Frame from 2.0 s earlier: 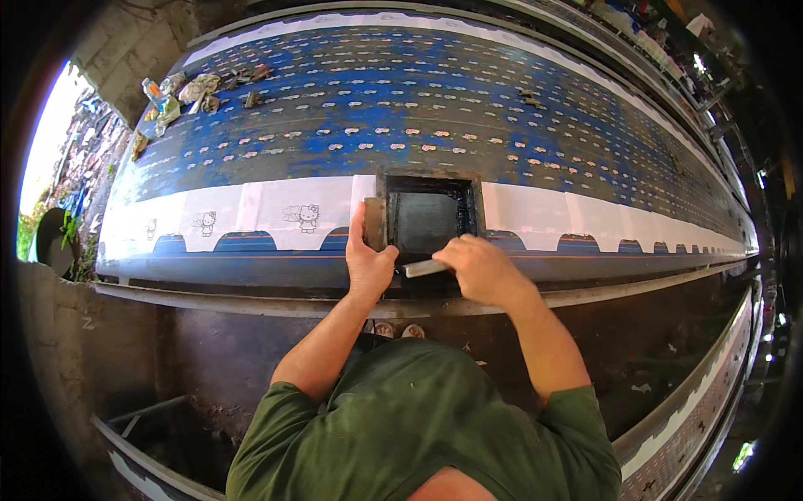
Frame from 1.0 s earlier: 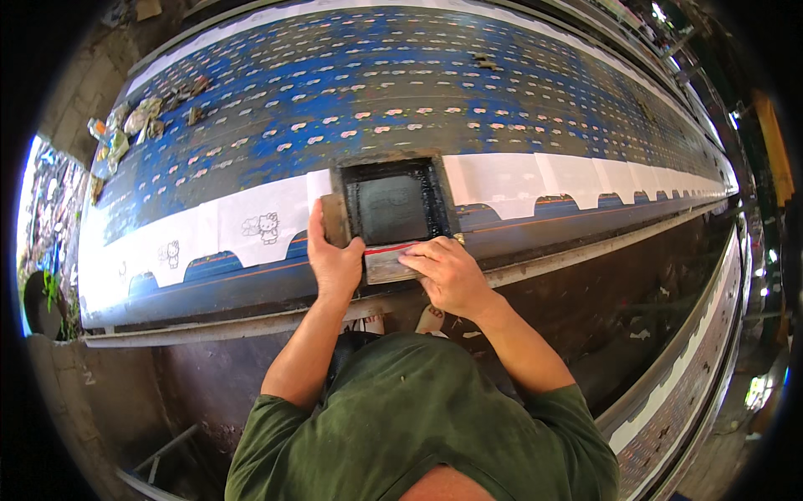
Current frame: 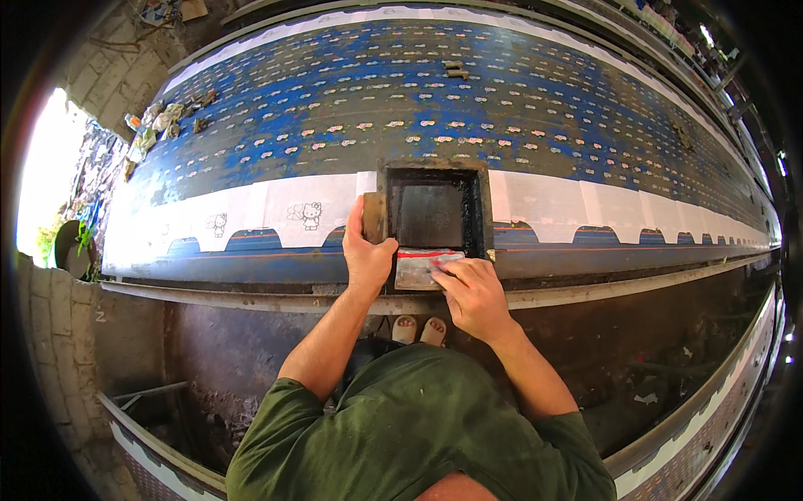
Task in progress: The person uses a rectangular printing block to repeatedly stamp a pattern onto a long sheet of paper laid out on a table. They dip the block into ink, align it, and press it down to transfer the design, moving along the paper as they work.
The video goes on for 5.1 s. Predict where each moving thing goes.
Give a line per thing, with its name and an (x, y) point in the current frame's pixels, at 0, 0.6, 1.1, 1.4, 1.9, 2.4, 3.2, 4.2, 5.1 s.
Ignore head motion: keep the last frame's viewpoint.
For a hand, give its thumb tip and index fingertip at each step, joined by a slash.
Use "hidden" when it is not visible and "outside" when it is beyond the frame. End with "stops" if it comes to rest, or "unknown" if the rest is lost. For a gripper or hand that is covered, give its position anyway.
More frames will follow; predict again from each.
wooden screen printing frame: (434, 223) (440, 219) (439, 224) (437, 214) (544, 220) (550, 220) (555, 224) (602, 219) (605, 226)
metal squeegee with red blade: (428, 269) (434, 183) (428, 267) (432, 265) (548, 264) (560, 264) (550, 187) (609, 260) (615, 267)
left hand: (391, 239)/(363, 198) (391, 224)/(373, 195) (397, 230)/(374, 201) (396, 240)/(370, 194) (510, 239)/(487, 193) (515, 239)/(492, 196) (519, 233)/(496, 205) (576, 238)/(561, 198) (590, 247)/(575, 209)
right hand: (449, 291)/(437, 274) (462, 184)/(440, 174) (457, 280)/(433, 266) (452, 283)/(446, 268) (570, 276)/(567, 266) (572, 276)/(569, 266) (568, 199)/(556, 185) (620, 275)/(622, 265) (627, 273)/(622, 265)

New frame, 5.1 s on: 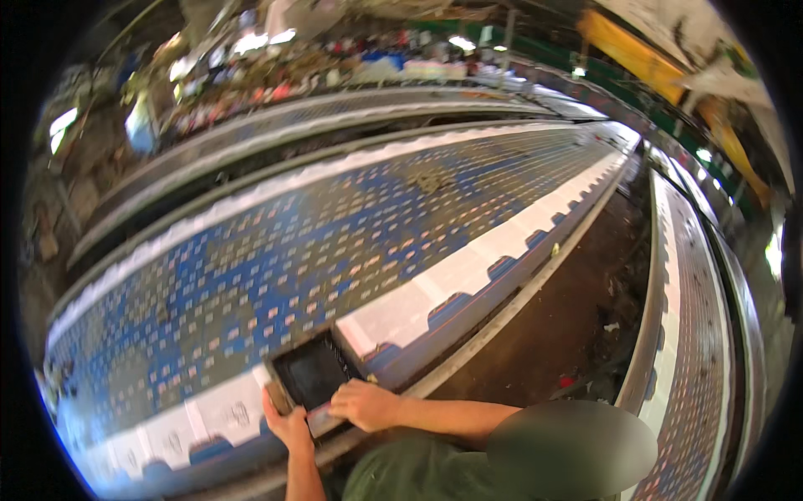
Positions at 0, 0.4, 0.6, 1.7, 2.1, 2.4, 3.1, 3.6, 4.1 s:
wooden screen printing frame: (316, 374) (328, 368) (329, 368) (330, 364) (327, 363) (325, 361) (402, 324) (415, 319) (417, 321)
metal squeegee with red blade: (326, 417) (317, 368) (307, 339) (336, 399) (333, 397) (336, 400) (421, 353) (434, 347) (413, 310)
left hand: (303, 406)/(270, 380) (296, 388)/(273, 371) (295, 388)/(273, 371) (298, 387)/(276, 368) (300, 387)/(275, 368) (307, 389)/(277, 368) (382, 350)/(347, 331) (395, 343)/(360, 328) (386, 339)/(360, 327)
right hand: (350, 413)/(338, 409) (337, 360)/(323, 358) (326, 343)/(310, 339) (356, 398)/(336, 395) (356, 395)/(335, 393) (358, 398)/(338, 394) (444, 350)/(433, 346) (454, 345)/(443, 341) (428, 297)/(413, 301)

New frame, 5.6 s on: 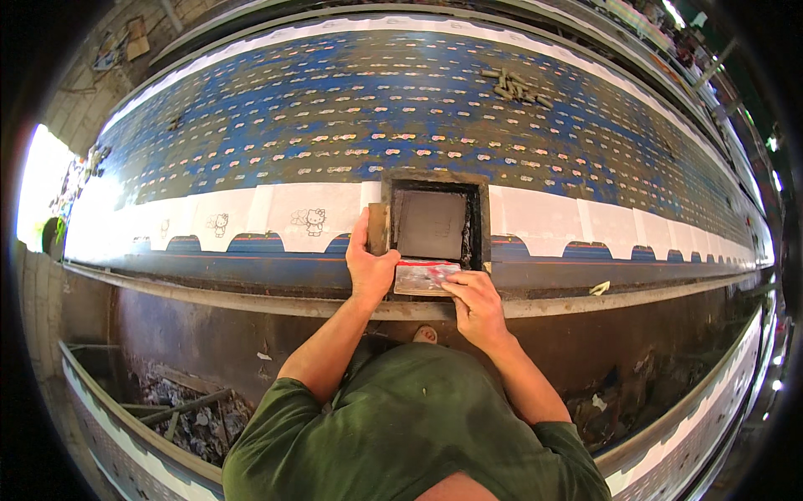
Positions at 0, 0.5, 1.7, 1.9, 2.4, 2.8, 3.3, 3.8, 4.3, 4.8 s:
wooden screen printing frame: (434, 230) (437, 234) (431, 232) (429, 229) (433, 232) (457, 223) (541, 236) stops
metal squeegee with red blade: (427, 278) (428, 277) (421, 276) (420, 275) (425, 276) (455, 277) (544, 278) (543, 277) (545, 201) (545, 274)
left hand: (392, 250)/(367, 208) (397, 247)/(373, 211) (383, 240)/(370, 207) (382, 238)/(369, 206) (391, 243)/(372, 208) (416, 251)/(393, 205) (508, 251)/(485, 211) (510, 250)/(486, 213) (504, 240)/(488, 210) (508, 242)/(487, 212)
right hand: (455, 296)/(445, 285) (452, 279)/(440, 271) (438, 294)/(426, 277) (435, 294)/(426, 277) (440, 295)/(429, 278) (475, 296)/(466, 279) (563, 290)/(563, 280) (558, 287)/(550, 275) (565, 209)/(549, 199) (561, 286)/(550, 272)

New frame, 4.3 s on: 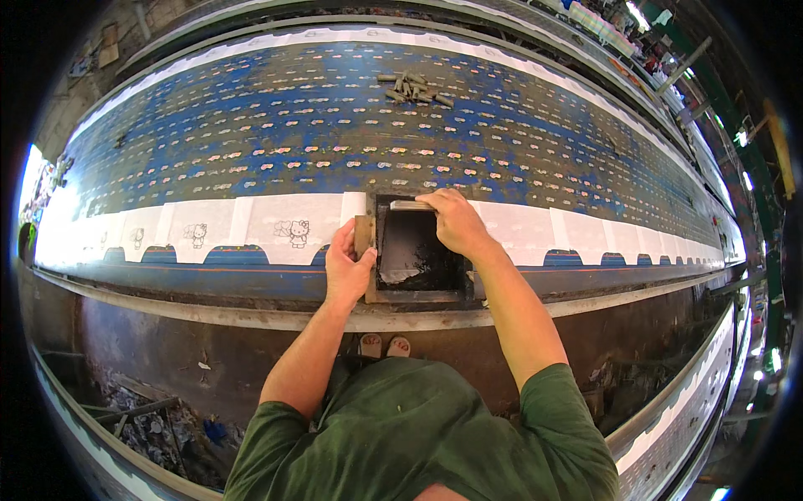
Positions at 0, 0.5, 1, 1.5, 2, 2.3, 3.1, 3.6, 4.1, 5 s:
wooden screen printing frame: (420, 247) (416, 247) (451, 240) (524, 249) (512, 247) (510, 251) (509, 248) (505, 244) (506, 245) (549, 244)
metal squeegee with red blade: (414, 205) (409, 286) (445, 288) (517, 287) (516, 284) (513, 233) (514, 285) (509, 283) (507, 282) (543, 286)
left hand: (370, 250)/(354, 220) (373, 252)/(353, 221) (408, 260)/(384, 213) (489, 262)/(468, 223) (486, 260)/(465, 225) (476, 252)/(460, 221) (475, 255)/(461, 223) (472, 249)/(458, 219) (474, 249)/(459, 219) (520, 259)/(505, 222)
right hand: (440, 213)/(419, 203) (432, 299)/(414, 284) (497, 291)/(498, 275) (559, 295)/(560, 281) (530, 292)/(524, 284) (529, 237)/(517, 230) (524, 300)/(519, 287) (521, 295)/(518, 288) (522, 296)/(519, 287) (576, 287)/(576, 276)

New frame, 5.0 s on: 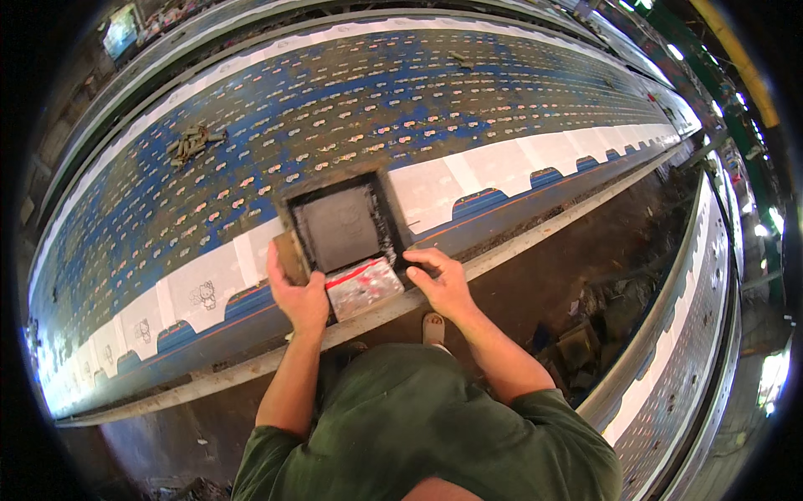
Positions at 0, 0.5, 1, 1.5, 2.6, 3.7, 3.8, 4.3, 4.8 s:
wooden screen printing frame: (344, 237) (423, 213) (424, 211) (427, 209) (456, 196) (505, 185) stops
metal squeegee with red blade: (364, 288) (434, 255) (439, 251) (430, 214) (467, 240) (524, 203) (516, 188) (508, 196) (527, 210)
left hand: (314, 272)/(275, 240) (390, 240)/(350, 213) (398, 236)/(357, 210) (389, 224)/(358, 206) (423, 225)/(388, 193) (482, 197)/(451, 179) (478, 198)/(450, 181) stops
right hand: (409, 272)/(408, 257) (484, 251)/(478, 236) (463, 258)/(446, 244) (452, 207)/(437, 207) (514, 223)/(508, 210) (538, 197)/(528, 194) (525, 182)/(516, 181) (525, 201)/(508, 191) (541, 219)/(538, 203)

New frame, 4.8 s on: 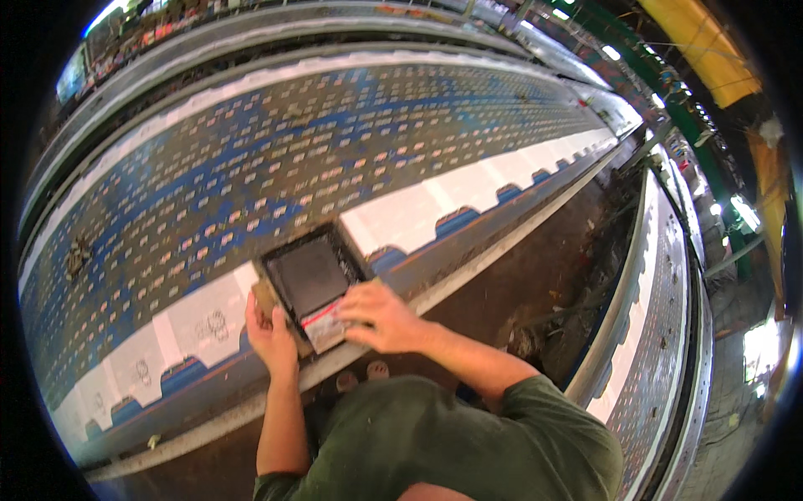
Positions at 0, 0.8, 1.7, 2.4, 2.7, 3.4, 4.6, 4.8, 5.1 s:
wooden screen printing frame: (315, 284) (394, 241) (413, 235) (414, 232) (413, 228) (481, 199) (481, 200) (478, 200) (490, 189)
metal squeegee with red blade: (329, 324) (409, 278) (428, 247) (432, 258) (440, 256) (504, 219) stops
left hand: (280, 309)/(254, 289) (366, 270)/(327, 246) (385, 257)/(350, 240) (387, 254)/(353, 238) (393, 256)/(358, 230) (468, 219)/(437, 197) (462, 215)/(438, 201) (464, 217)/(437, 200) (474, 215)/(450, 188)
right hand: (354, 331)/(344, 313) (455, 267)/(449, 255) (443, 235)/(427, 238) (452, 263)/(433, 257) (458, 262)/(453, 248) (518, 223)/(514, 217) (510, 220)/(498, 215) (516, 229)/(509, 215) (529, 210)/(524, 204)

